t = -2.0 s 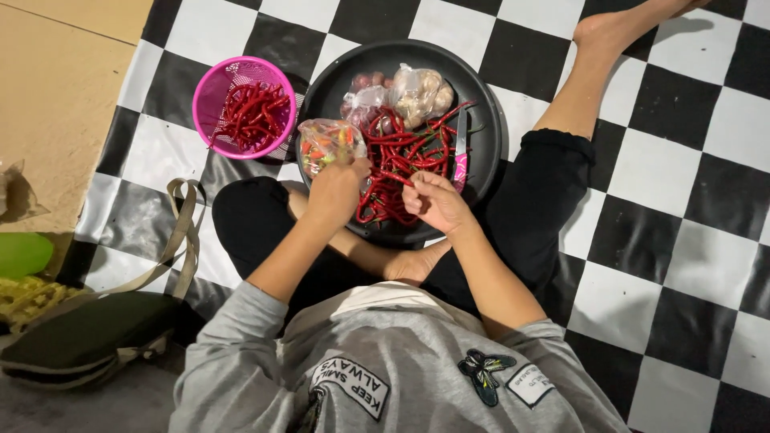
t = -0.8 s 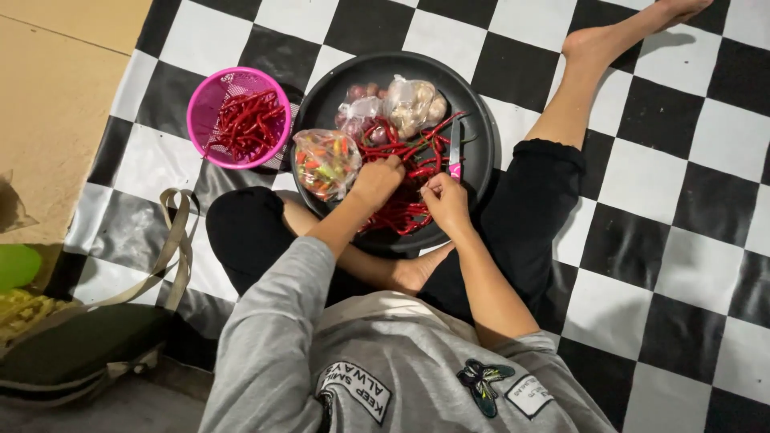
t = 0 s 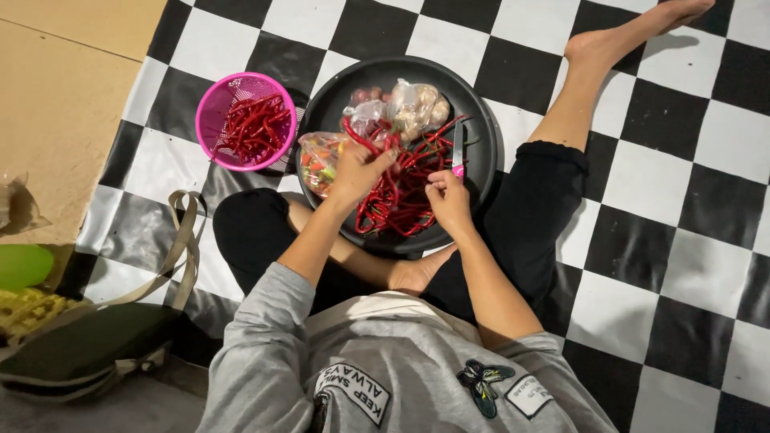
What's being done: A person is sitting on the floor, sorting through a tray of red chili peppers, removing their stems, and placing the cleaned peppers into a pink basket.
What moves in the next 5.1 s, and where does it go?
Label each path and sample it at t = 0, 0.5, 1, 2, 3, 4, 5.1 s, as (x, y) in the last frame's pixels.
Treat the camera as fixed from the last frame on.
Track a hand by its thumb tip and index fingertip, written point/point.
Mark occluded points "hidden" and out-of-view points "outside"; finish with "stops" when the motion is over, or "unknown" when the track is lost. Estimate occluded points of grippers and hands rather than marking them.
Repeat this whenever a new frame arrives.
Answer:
bunch of red chili peppers: (365, 143) (387, 187) (373, 187) (390, 213) (390, 224) (369, 164) (386, 173)
left hand: (392, 154)/(395, 149) (404, 202)/(403, 194) (391, 200)/(391, 198) (401, 225)/(402, 228) (390, 234)/(388, 240) (378, 156)/(376, 158) (379, 192)/(381, 187)
right hand: (428, 186)/(429, 179) (422, 179)/(423, 179) (423, 186)/(424, 176) (417, 183)/(419, 163) (428, 190)/(428, 198) (398, 201)/(405, 188) (403, 190)/(408, 179)

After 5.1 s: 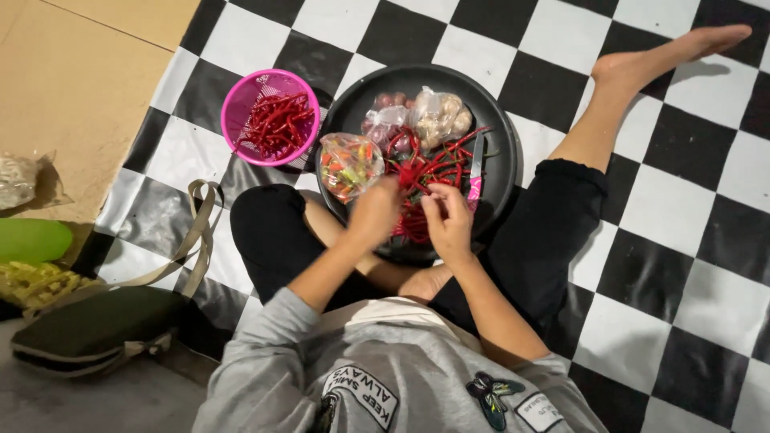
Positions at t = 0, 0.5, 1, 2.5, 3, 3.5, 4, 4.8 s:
bunch of red chili peppers: (405, 179) (282, 109) hidden hidden hidden hidden hidden hidden
bunch of red chili peppers: hidden hidden hidden (421, 202) (413, 197) (421, 201) (389, 179) (401, 183)
left hand: (397, 198)/(400, 192) (306, 121)/(300, 109) (409, 172)/(409, 160) (421, 217)/(419, 214) (415, 214)/(412, 213) (418, 210)/(420, 211) (401, 163)/(408, 165) (406, 173)/(407, 178)
right hand: (422, 197)/(428, 187) (461, 185)/(466, 176) (458, 186)/(462, 176) (443, 195)/(444, 193) (441, 191)/(438, 185) (447, 194)/(446, 198) (441, 189)/(433, 187) (430, 193)/(430, 192)

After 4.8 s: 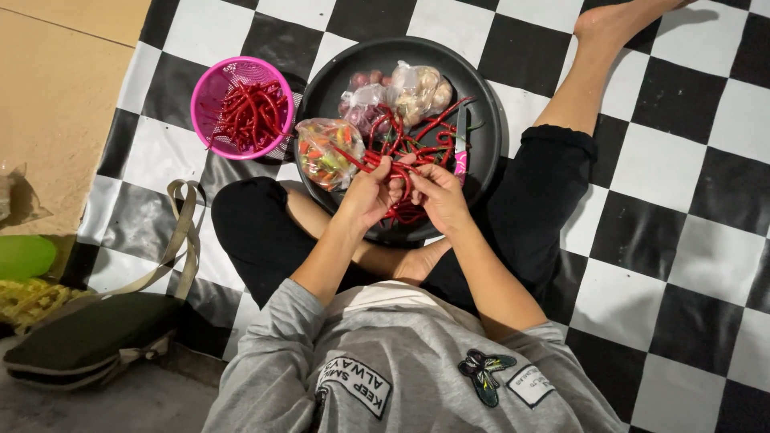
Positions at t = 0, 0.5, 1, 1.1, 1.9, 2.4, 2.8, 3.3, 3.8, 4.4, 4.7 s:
bunch of red chili peppers: (383, 167) (251, 98) hidden hidden hidden hidden hidden hidden hidden hidden hidden
bunch of red chili peppers: hidden hidden hidden hidden (376, 138) (391, 156) (403, 173) (411, 171) (375, 156) (387, 157) (334, 128)
left hand: (386, 156)/(388, 162) (252, 107)/(238, 88) (353, 132)/(358, 128) (385, 162)/(381, 161) (389, 142)/(389, 132) (387, 156)/(390, 150) (408, 180)/(408, 188) (410, 184)/(405, 179) (377, 151)/(374, 147) (396, 153)/(394, 151) (362, 133)/(357, 123)
right hand: (414, 175)/(414, 173) (429, 178)/(429, 177) (430, 184)/(425, 171) (430, 186)/(426, 172) (429, 174)/(426, 166) (433, 173)/(424, 155) (426, 164)/(421, 160) (438, 163)/(436, 171) (409, 177)/(410, 172) (410, 177)/(410, 175) (413, 185)/(415, 179)

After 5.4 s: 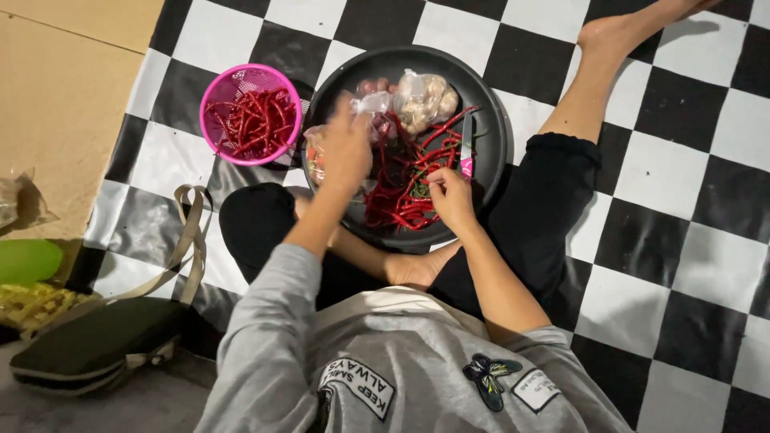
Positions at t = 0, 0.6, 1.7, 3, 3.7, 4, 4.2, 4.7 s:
bunch of red chili peppers: hidden (389, 128) (397, 171) (356, 153) (250, 114) hidden hidden hidden
left hand: (366, 128)/(368, 116) (399, 156)/(392, 125) (419, 178)/(417, 166) (368, 148)/(371, 163) (257, 135)/(258, 131) (351, 137)/(354, 138) (373, 182)/(375, 183) (396, 185)/(389, 177)
right hand: (430, 186)/(428, 179) (430, 186)/(426, 181) (430, 177)/(428, 172) (434, 180)/(434, 181) (433, 180)/(436, 178) (433, 178)/(442, 166) (434, 180)/(440, 168) (430, 182)/(431, 174)

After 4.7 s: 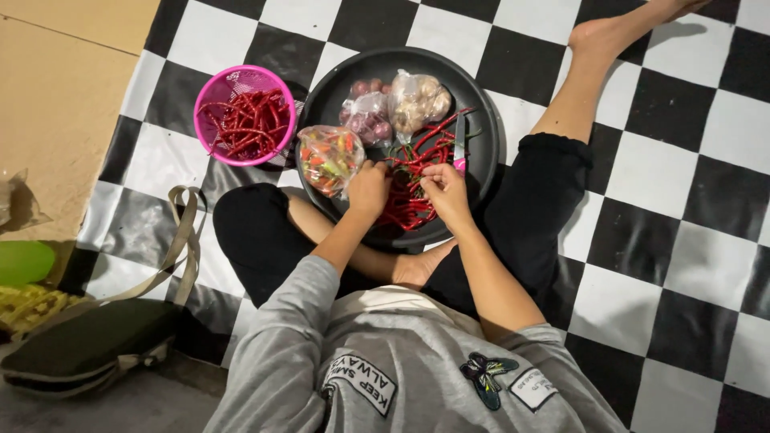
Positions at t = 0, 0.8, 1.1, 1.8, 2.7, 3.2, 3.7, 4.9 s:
bunch of red chili peppers: (389, 171) (408, 173) (394, 165) (400, 174) (310, 134) (254, 105) hidden hidden
left hand: (390, 182)/(382, 175) (409, 178)/(409, 171) (397, 163)/(395, 158) (395, 181)/(386, 176) (307, 144)/(301, 133) (263, 114)/(247, 102) (382, 173)/(383, 171) (398, 187)/(400, 179)
right hand: (423, 180)/(424, 172) (421, 172)/(421, 170) (437, 167)/(435, 172) (423, 178)/(424, 170) (441, 164)/(441, 169) (433, 170)/(436, 169) (431, 175)/(435, 167) (418, 178)/(420, 177)

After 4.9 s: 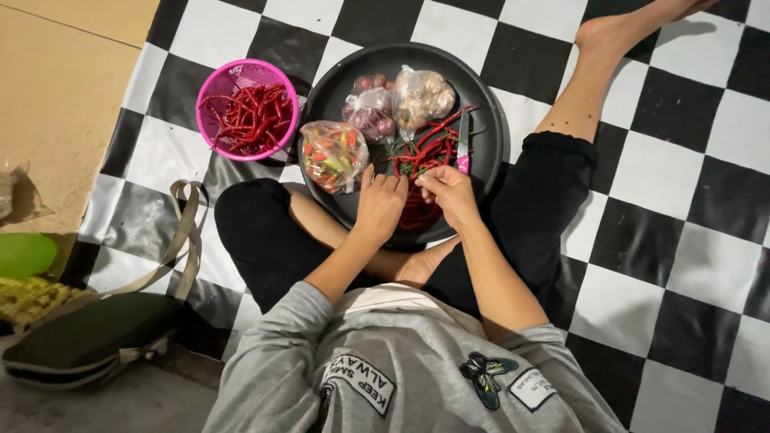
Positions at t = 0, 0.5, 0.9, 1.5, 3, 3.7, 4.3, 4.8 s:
bunch of red chili peppers: (405, 180) (406, 178) (402, 171) (398, 166) (388, 165) (389, 163) (243, 90) hidden
left hand: (402, 186)/(404, 178) (401, 182)/(405, 175) (404, 186)/(402, 177) (405, 173)/(407, 173) (392, 163)/(395, 170) (390, 153)/(398, 158) (251, 94)/(239, 98) (357, 122)/(364, 113)
right hand: (421, 177)/(424, 176) (427, 169)/(428, 173) (441, 164)/(450, 155) (425, 173)/(425, 162) (407, 182)/(414, 179) (423, 175)/(421, 176) (433, 170)/(433, 175) (426, 183)/(428, 176)

